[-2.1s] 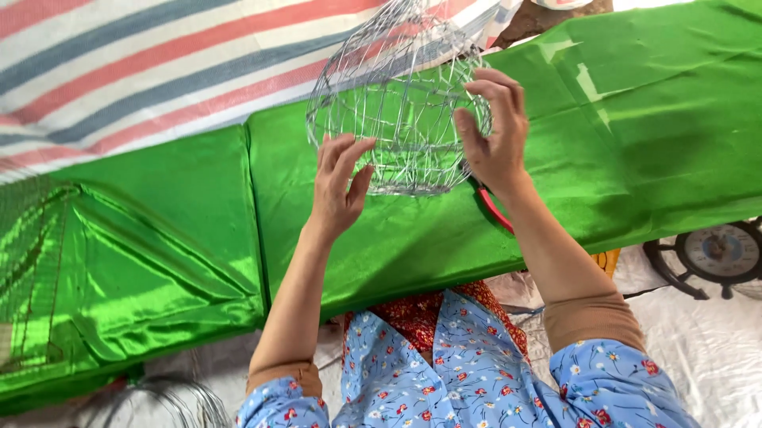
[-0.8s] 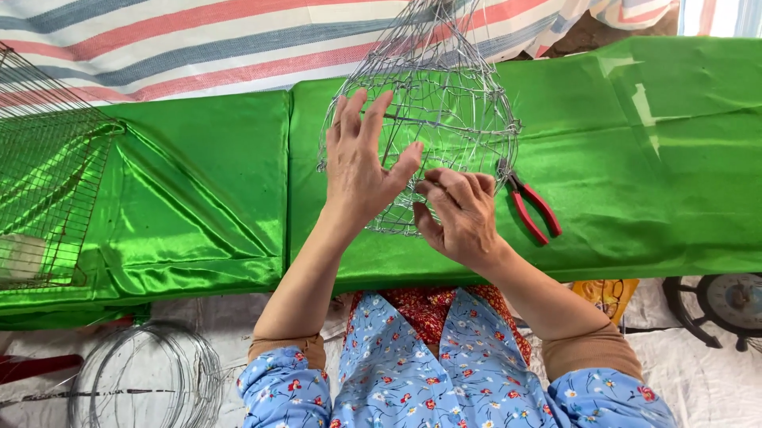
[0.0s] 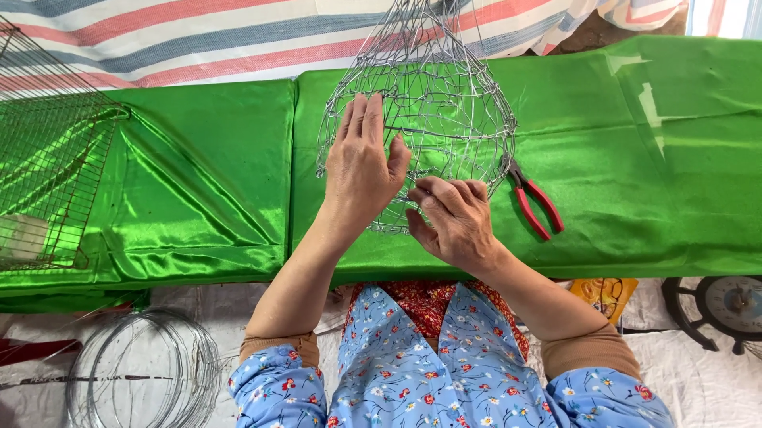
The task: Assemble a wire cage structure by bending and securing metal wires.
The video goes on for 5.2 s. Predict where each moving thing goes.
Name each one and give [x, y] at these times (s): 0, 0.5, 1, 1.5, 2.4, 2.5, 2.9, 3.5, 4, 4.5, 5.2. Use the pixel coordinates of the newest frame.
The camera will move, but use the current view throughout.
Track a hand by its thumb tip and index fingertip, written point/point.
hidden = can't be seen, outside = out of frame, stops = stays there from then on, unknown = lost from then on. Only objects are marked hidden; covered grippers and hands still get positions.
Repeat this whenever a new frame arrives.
rounded silver wire cage: [419, 125] [421, 138] [419, 142] [415, 143] [411, 148] [413, 147] [419, 147] [409, 159] [413, 99] [412, 110] [417, 106]
left hand: [398, 142]/[380, 97] [415, 166]/[393, 118] [430, 132]/[408, 114] [426, 127]/[414, 113] [408, 198]/[383, 136] [405, 207]/[371, 147] [401, 210]/[386, 174] [398, 240]/[373, 237] [409, 207]/[378, 194] [413, 192]/[393, 186] [412, 197]/[393, 191]
right hand: [405, 207]/[410, 193] [457, 127]/[457, 115] [442, 140]/[446, 133] [440, 137]/[443, 137] [449, 139]/[450, 134] [453, 134]/[454, 129] [457, 121]/[458, 117] [449, 155]/[444, 138] [465, 122]/[452, 124] [435, 150]/[441, 128] [423, 181]/[448, 160]

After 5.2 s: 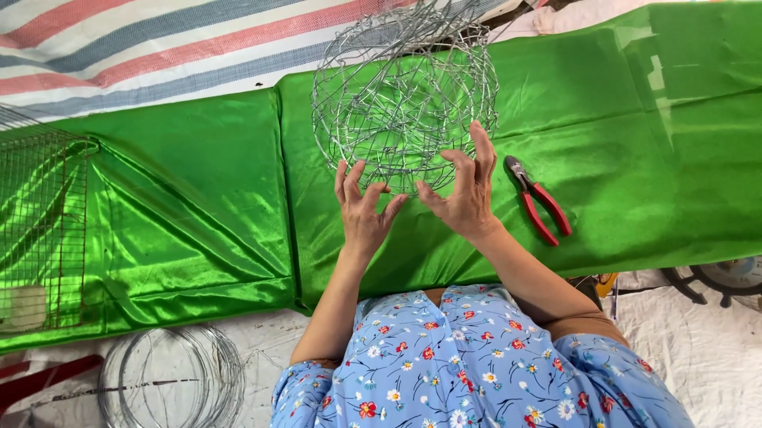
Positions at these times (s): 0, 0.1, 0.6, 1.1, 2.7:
left hand: [408, 196]/[387, 191] [408, 197]/[388, 190] [383, 202]/[372, 189] [382, 117]/[323, 39] [439, 29]/[432, 2]
right hand: [419, 182]/[444, 157] [423, 179]/[447, 157] [431, 188]/[456, 157] [454, 107]/[503, 23] [454, 54]/[458, 19]

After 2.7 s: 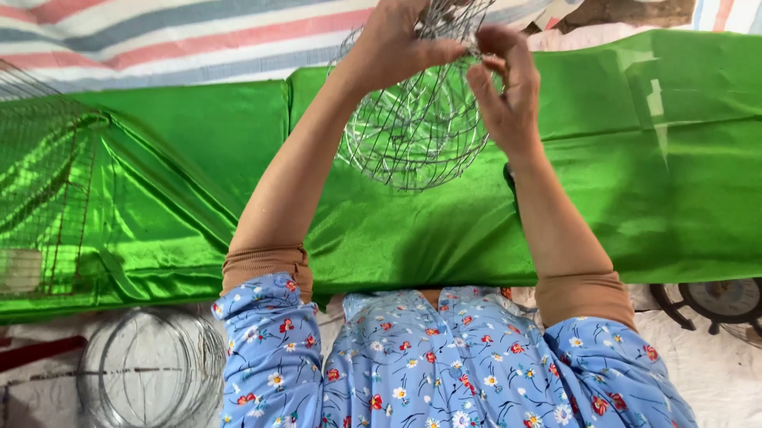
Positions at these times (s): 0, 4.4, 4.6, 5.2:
rounded silver wire cage: [414, 97] [469, 87] stops
left hand: [461, 44]/[457, 19] [425, 99]/[432, 103] [427, 89]/[429, 95] [431, 88]/[433, 91]

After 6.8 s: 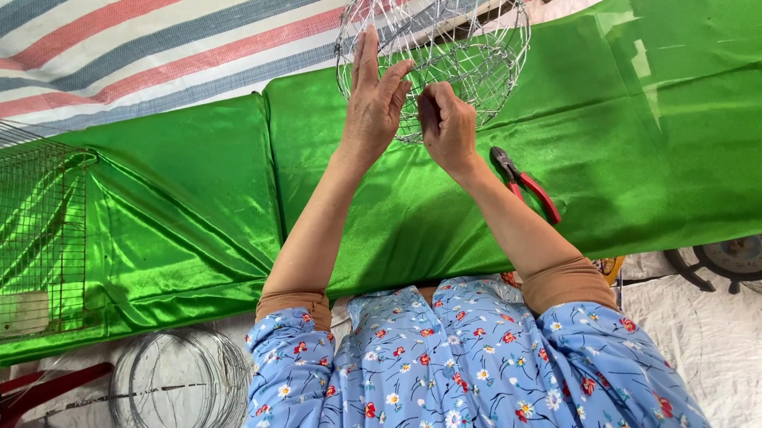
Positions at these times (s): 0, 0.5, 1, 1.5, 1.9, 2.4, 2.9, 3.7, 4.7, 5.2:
rounded silver wire cage: [432, 53] [431, 56] [432, 59] [430, 59] [430, 58] [427, 58] [426, 70] [440, 118] [397, 120] [397, 130]
left hand: [407, 81]/[411, 63] [414, 87]/[411, 63] [416, 87]/[414, 63] [415, 87]/[415, 63] [408, 79]/[415, 69] [412, 78]/[418, 68] [400, 106]/[412, 91] [384, 176]/[379, 163] [366, 201]/[309, 177] [367, 201]/[311, 180]
right hand: [421, 96]/[423, 103] [428, 102]/[425, 111] [430, 103]/[429, 111] [460, 53]/[457, 69] [433, 29]/[450, 60] [428, 36]/[442, 56] [474, 75]/[481, 64] [509, 165]/[504, 171] [443, 138]/[436, 125] [445, 143]/[427, 133]

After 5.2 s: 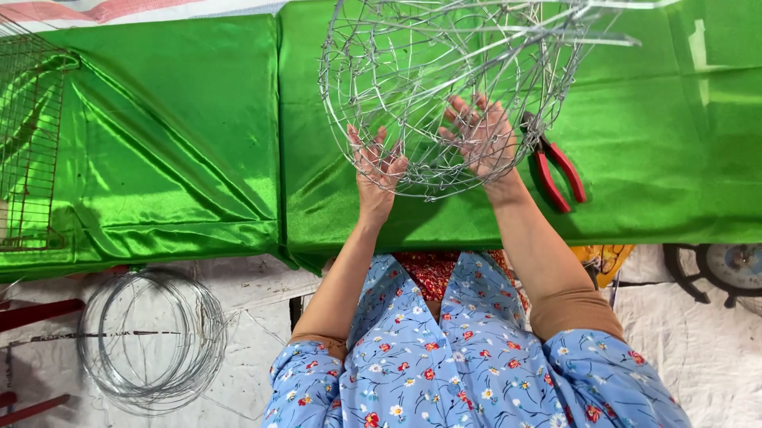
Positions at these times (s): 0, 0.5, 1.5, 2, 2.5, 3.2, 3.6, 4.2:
left hand: [405, 158]/[346, 128] [412, 163]/[355, 128] [330, 103]/[359, 88] [330, 111]/[353, 91] [334, 107]/[358, 90] [332, 107]/[358, 93] [332, 111]/[358, 96] [337, 112]/[354, 96]
right hand: [494, 108]/[478, 95] [539, 100]/[489, 78] [536, 98]/[491, 83] [541, 95]/[495, 76] [535, 99]/[501, 79] [548, 97]/[500, 83] [545, 96]/[501, 85] [561, 98]/[542, 83]

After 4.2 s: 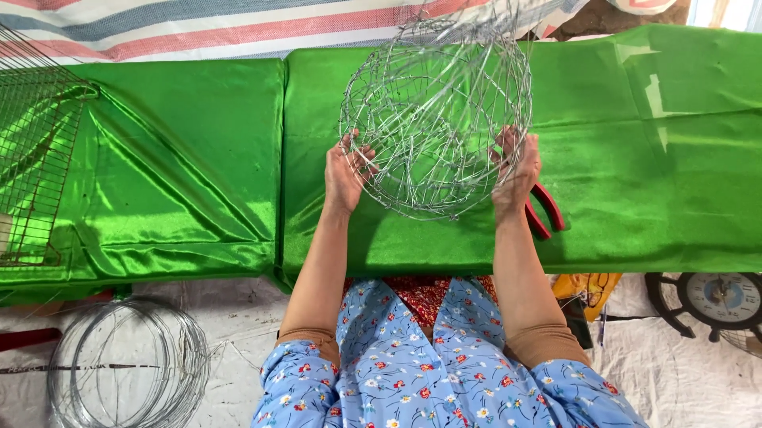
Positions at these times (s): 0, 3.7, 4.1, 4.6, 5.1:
rounded silver wire cage: [436, 119] [433, 105] [429, 108] [440, 106] [440, 102]
left hand: [335, 146]/[352, 132] [428, 162]/[405, 111] [425, 168]/[403, 120] [406, 98]/[370, 33] [409, 80]/[404, 43]
right hand: [535, 138]/[518, 125] [746, 229]/[700, 169] [479, 125]/[504, 85] [473, 136]/[495, 107] [475, 134]/[499, 95]

